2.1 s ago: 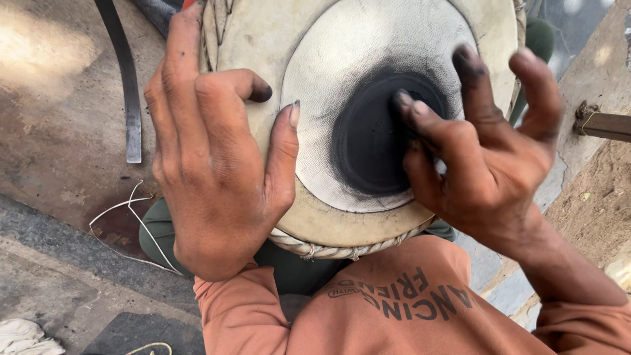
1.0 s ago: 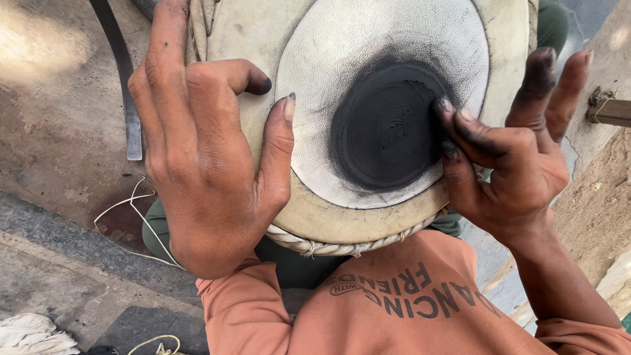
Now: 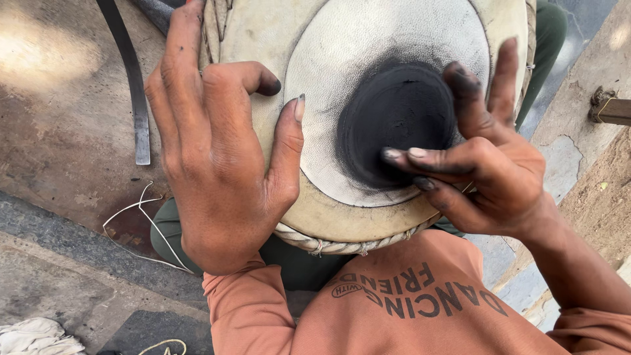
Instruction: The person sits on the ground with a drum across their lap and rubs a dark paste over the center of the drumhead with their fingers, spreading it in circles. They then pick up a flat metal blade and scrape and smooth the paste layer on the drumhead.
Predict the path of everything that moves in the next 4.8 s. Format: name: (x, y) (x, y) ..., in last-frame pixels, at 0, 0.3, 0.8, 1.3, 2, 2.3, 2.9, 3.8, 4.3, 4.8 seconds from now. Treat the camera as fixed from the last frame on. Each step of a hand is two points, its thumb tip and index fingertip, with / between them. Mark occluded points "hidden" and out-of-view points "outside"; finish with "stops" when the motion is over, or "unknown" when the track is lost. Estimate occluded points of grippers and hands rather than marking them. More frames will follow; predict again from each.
laced drum with cream head and black center: (375, 94) (378, 96) (379, 101) (380, 96) (383, 95) (369, 87) (374, 100) (375, 99) (369, 96) (363, 99)
left hand: (292, 106)/(259, 97) (293, 105)/(263, 94) (289, 121)/(262, 100) (292, 114)/(265, 99) (304, 102)/(269, 93) (259, 108)/(200, 75) (291, 114)/(232, 53) (294, 108)/(250, 83) (285, 99)/(244, 71) (278, 109)/(222, 75)
right hand: (425, 162)/(423, 149) (428, 168)/(422, 151) (447, 173)/(430, 166) (460, 141)/(434, 120) (460, 130)/(460, 95) (500, 115)/(547, 85) (428, 181)/(402, 145) (442, 135)/(424, 102) (420, 150)/(396, 134) (422, 174)/(412, 167)

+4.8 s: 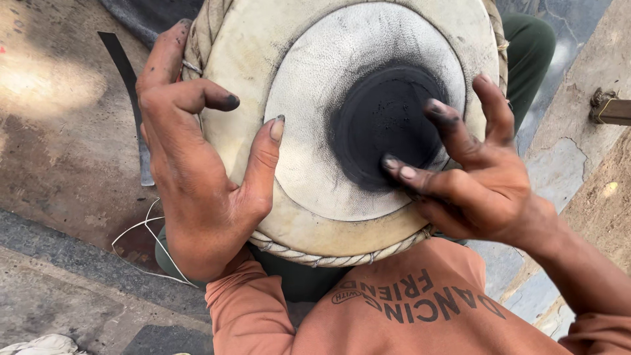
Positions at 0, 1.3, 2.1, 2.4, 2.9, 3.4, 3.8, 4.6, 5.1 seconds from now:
laced drum with cream head and black center: (353, 111) (356, 111) (348, 112) (353, 112) (341, 98) (345, 95) (336, 81) (337, 90) (337, 113)
flat curved metal blade: (133, 97) (133, 97) (133, 97) (133, 97) (133, 97) (133, 97) (102, 116) outside (509, 346)
left hand: (274, 124)/(219, 96) (279, 128)/(243, 112) (251, 124)/(212, 95) (244, 115)/(201, 91) (179, 112)/(137, 81) (160, 99)/(93, 112) (136, 99)/(107, 102) (244, 207)/(245, 200) (342, 281)/(315, 237)
right hand: (417, 179)/(406, 173) (409, 182)/(404, 167) (440, 270)/(450, 201) (424, 237)/(463, 174) (401, 196)/(480, 145) (394, 155)/(457, 93) (381, 144)/(432, 81) (371, 158)/(435, 95) (426, 229)/(408, 147)

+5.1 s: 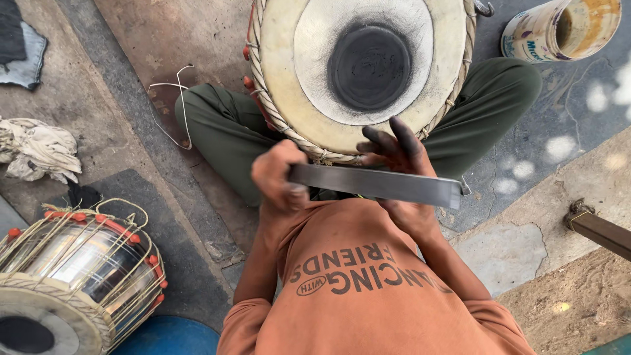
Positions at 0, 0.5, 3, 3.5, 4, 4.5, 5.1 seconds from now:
flat curved metal blade: (375, 183) (421, 184) (330, 97) (383, 61) (374, 44) (378, 39) (377, 34)
left hand: (300, 182)/(298, 157) (354, 204)/(343, 188) (289, 156)/(277, 149) (345, 110)/(350, 67) (323, 102)/(363, 51) (320, 100)/(361, 45) (318, 93)/(359, 40)
right hand: (380, 191)/(400, 131) (402, 200)/(417, 158) (425, 40)/(434, 21) (437, 81)/(438, 67) (422, 89)/(412, 60) (422, 81)/(409, 53) (419, 74)/(405, 44)

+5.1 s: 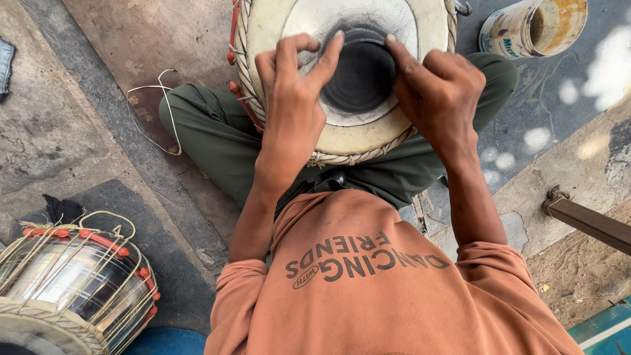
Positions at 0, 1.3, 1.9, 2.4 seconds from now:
flat curved metal blade: (363, 38) (358, 68) (414, 77) (446, 74)
left hand: (305, 95)/(344, 43) (303, 122)/(339, 74) (343, 141)/(338, 134) (385, 143)/(379, 146)
right hand: (401, 73)/(388, 45) (402, 92)/(380, 70) (492, 117)/(581, 71) (400, 139)/(381, 128)

